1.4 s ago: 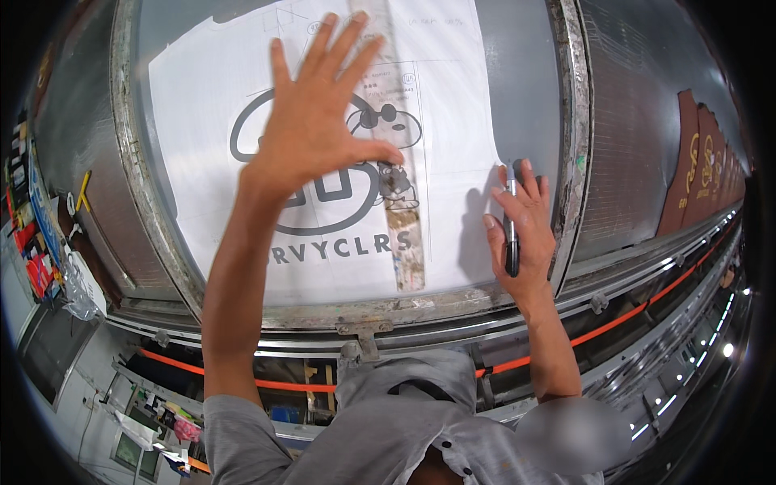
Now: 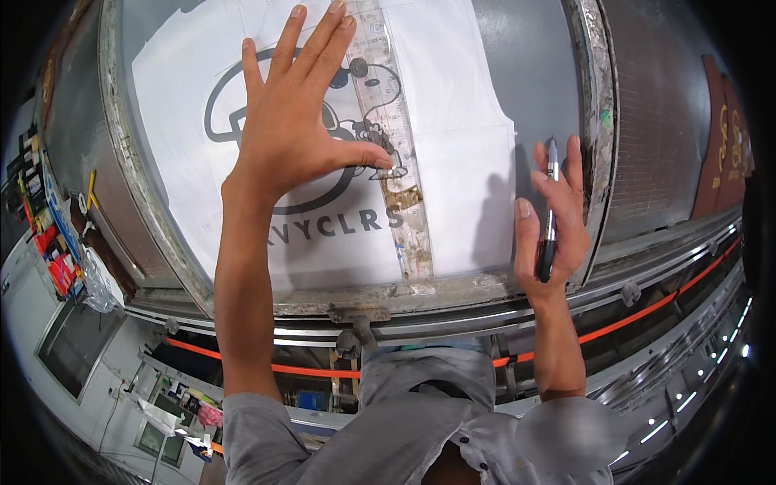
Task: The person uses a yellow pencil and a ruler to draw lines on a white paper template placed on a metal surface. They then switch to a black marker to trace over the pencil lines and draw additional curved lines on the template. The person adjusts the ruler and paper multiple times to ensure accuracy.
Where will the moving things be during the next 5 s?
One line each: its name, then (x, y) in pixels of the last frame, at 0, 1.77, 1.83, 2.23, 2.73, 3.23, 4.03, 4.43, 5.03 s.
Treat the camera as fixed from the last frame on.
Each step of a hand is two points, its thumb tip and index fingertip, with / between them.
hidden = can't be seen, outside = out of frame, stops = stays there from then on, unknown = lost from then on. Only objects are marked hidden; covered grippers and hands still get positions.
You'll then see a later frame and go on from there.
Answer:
black and silver marker: (549, 212) (424, 315) (424, 312) (426, 312) (429, 311) (495, 48) (457, 38) (459, 188) (464, 277)
large black marker cap: (546, 261) (429, 351) (429, 347) (431, 347) (435, 348) (549, 72) (500, 54) (487, 226) (483, 311)
right hand: (529, 203)/(534, 172) (411, 313)/(408, 297) (411, 313)/(408, 296) (413, 315)/(409, 295) (418, 318)/(412, 298) (461, 32)/(464, 37) (421, 27)/(436, 35) (435, 169)/(448, 163) (446, 261)/(456, 256)

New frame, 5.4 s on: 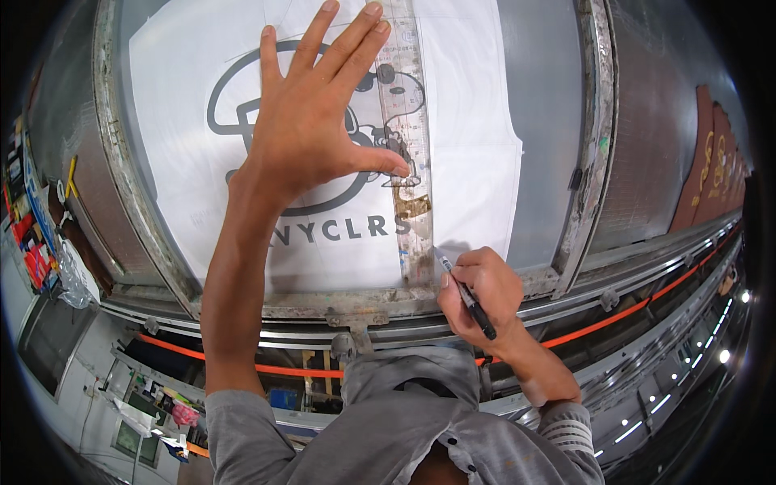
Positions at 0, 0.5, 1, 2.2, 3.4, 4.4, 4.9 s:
clear paint-stained ruler: (405, 124) (405, 124) (394, 111) (297, 106) (297, 106) (297, 106) (334, 95)
black and silver marker: (466, 295) (465, 37) (571, 11) (607, 340) (558, 344) (552, 292) (598, 299)
small black marker cap: (575, 179) hidden hidden (567, 171) (521, 380) hidden hidden
large black marker cap: (483, 321) (477, 24) (632, 31) (612, 356) (595, 362) (563, 272) (614, 286)
left hand: (401, 176)/(391, 30) (404, 177)/(384, 34) (395, 175)/(371, 34) (551, 168)/(558, 149) (497, 340)/(505, 324) (312, 218)/(291, 187) (375, 209)/(337, 97)
right hand: (448, 275)/(459, 273) (434, 64)/(453, 61) outside/(538, 1) (611, 335)/(610, 324) (568, 383)/(562, 371) (552, 291)/(541, 269) (583, 305)/(576, 293)

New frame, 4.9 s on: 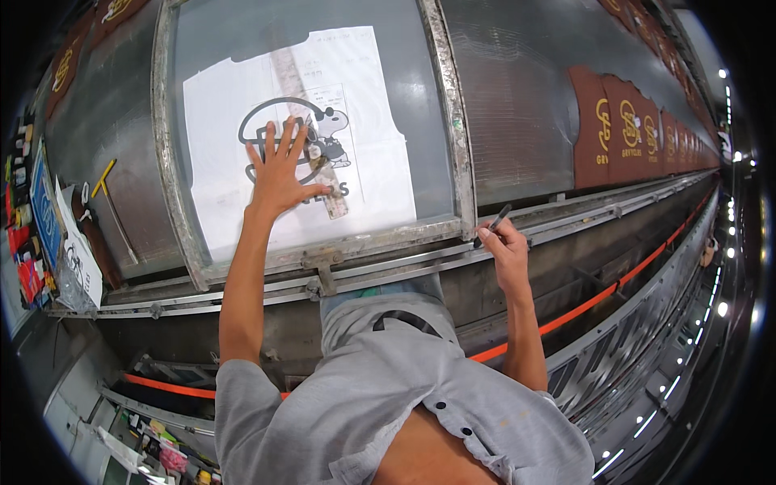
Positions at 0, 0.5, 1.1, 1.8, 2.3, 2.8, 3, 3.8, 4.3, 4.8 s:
clear paint-stained ruler: (304, 125) (380, 118) (388, 127) stops
black and silver marker: (495, 226) (439, 83) (496, 115) (510, 175) (435, 149) (433, 150) (431, 151) (436, 228) (429, 133) (444, 117)
small black marker cap: hidden hidden hidden (536, 177) (460, 158) (456, 159) (454, 161) (453, 241) (442, 122) (468, 107)
large black marker cap: (503, 212) (437, 64) hidden hidden hidden hidden hidden hidden hidden hidden
left hand: (330, 195)/(305, 129) (390, 210)/(376, 139) (395, 209)/(386, 138) stops
right hand: (482, 231)/(476, 226) (430, 92)/(425, 95) (500, 111)/(499, 105) (510, 174)/(508, 168) (419, 144)/(424, 144) (417, 143)/(422, 145) (416, 146)/(422, 145) (424, 223)/(430, 218) (413, 140)/(419, 142) (429, 118)/(432, 120)

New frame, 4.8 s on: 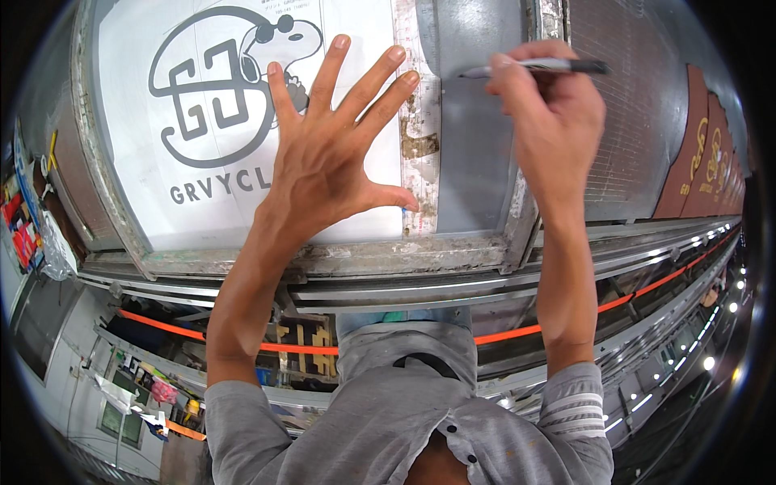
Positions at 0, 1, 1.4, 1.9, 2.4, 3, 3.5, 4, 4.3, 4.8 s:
clear paint-stained ruler: (415, 69) (312, 30) outside outside (300, 4) outside outside outside outside outside
black and silver marker: (536, 67) (602, 192) (606, 147) (611, 99) (601, 77) outside outside outside outside outside
small black marker cap: (589, 67) (624, 230) (632, 188) (644, 141) (515, 60) (312, 24) outside outside outside outside
left hand: (413, 212)/(411, 87) (362, 179)/(313, 59) (388, 140)/(370, 2) (392, 146)/(362, 10) (398, 117)/(318, 30) (212, 39)/(175, 4) (200, 24)/(162, 6) (204, 29)/(158, 15) (202, 33)/(169, 15) (202, 32)/(170, 15)
right hand: (504, 61)/(508, 65) (597, 181)/(596, 163) (594, 132)/(591, 115) (597, 83)/(595, 68) (560, 37)/(546, 19) (299, 3)/outside outside outside outside outside

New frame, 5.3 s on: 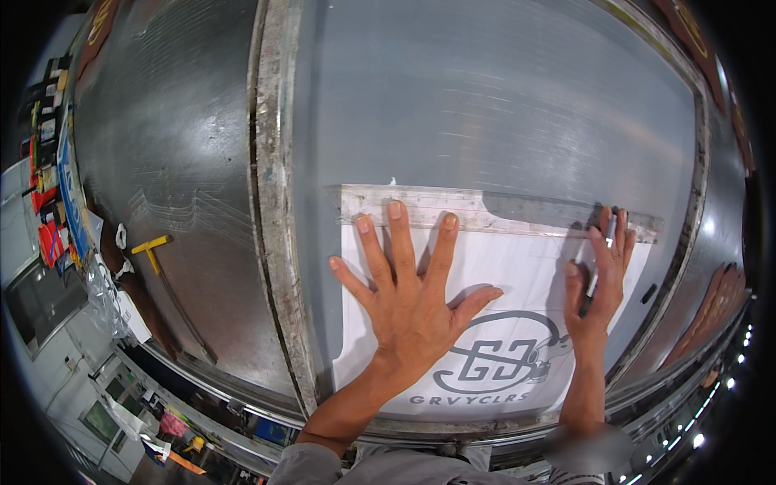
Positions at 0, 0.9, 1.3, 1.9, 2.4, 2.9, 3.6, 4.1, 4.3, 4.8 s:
clear paint-stained ruler: (503, 212) (503, 211) (503, 211) (503, 211) (503, 211) (503, 211) (513, 227) (532, 244) (549, 232) (572, 231)
black and silver marker: (595, 264) (477, 156) (439, 164) (419, 162) (520, 171) (555, 180) (595, 245) (594, 301) (609, 281) (626, 277)
small black marker cap: (576, 267) (536, 139) (491, 152) (466, 151) (568, 161) (602, 174) (604, 292) (582, 338) (598, 316) (614, 313)
left hand: (496, 293)/(443, 219) (504, 290)/(457, 220) (506, 290)/(461, 225) (506, 288)/(461, 225) (502, 290)/(453, 217) (498, 291)/(446, 219) (488, 290)/(432, 221) (461, 242)/(386, 199) (481, 233)/(401, 196) (587, 294)/(576, 236)
right hand: (582, 261)/(593, 228) (443, 167)/(447, 166) (407, 174)/(415, 174) (391, 175)/(397, 174) (493, 183)/(493, 180) (527, 187)/(526, 184) (573, 246)/(574, 218) (573, 300)/(593, 279) (591, 286)/(610, 261) (604, 282)/(626, 255)

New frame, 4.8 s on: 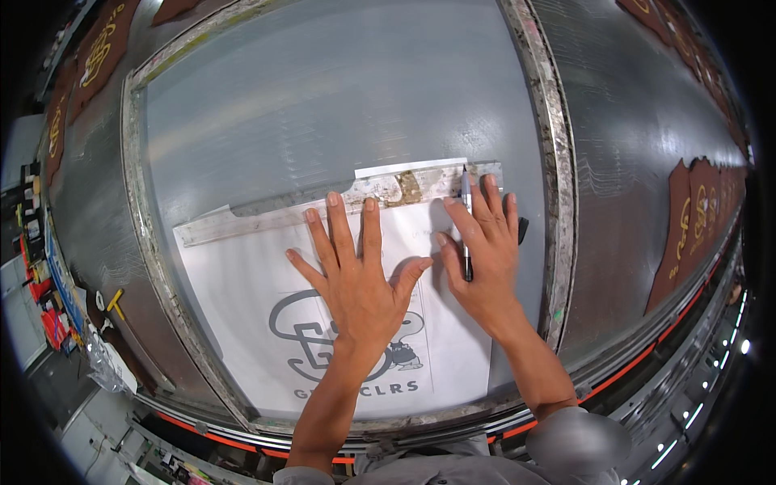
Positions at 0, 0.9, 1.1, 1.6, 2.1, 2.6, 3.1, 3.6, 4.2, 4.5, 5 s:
clear paint-stained ruler: (336, 204) (340, 197) (340, 198) (343, 198) (342, 195) (342, 195) (342, 195) (342, 195) (342, 195) (335, 201) (286, 286)
black and silver marker: (467, 224) (470, 227) (471, 226) (482, 196) (496, 152) (418, 154) (426, 148) (502, 144) (521, 144) (548, 136) (513, 194)
small black marker cap: (468, 269) (467, 276) (469, 276) (505, 231) (554, 159) (463, 139) (466, 132) (538, 132) (558, 132) (598, 144) (563, 198)

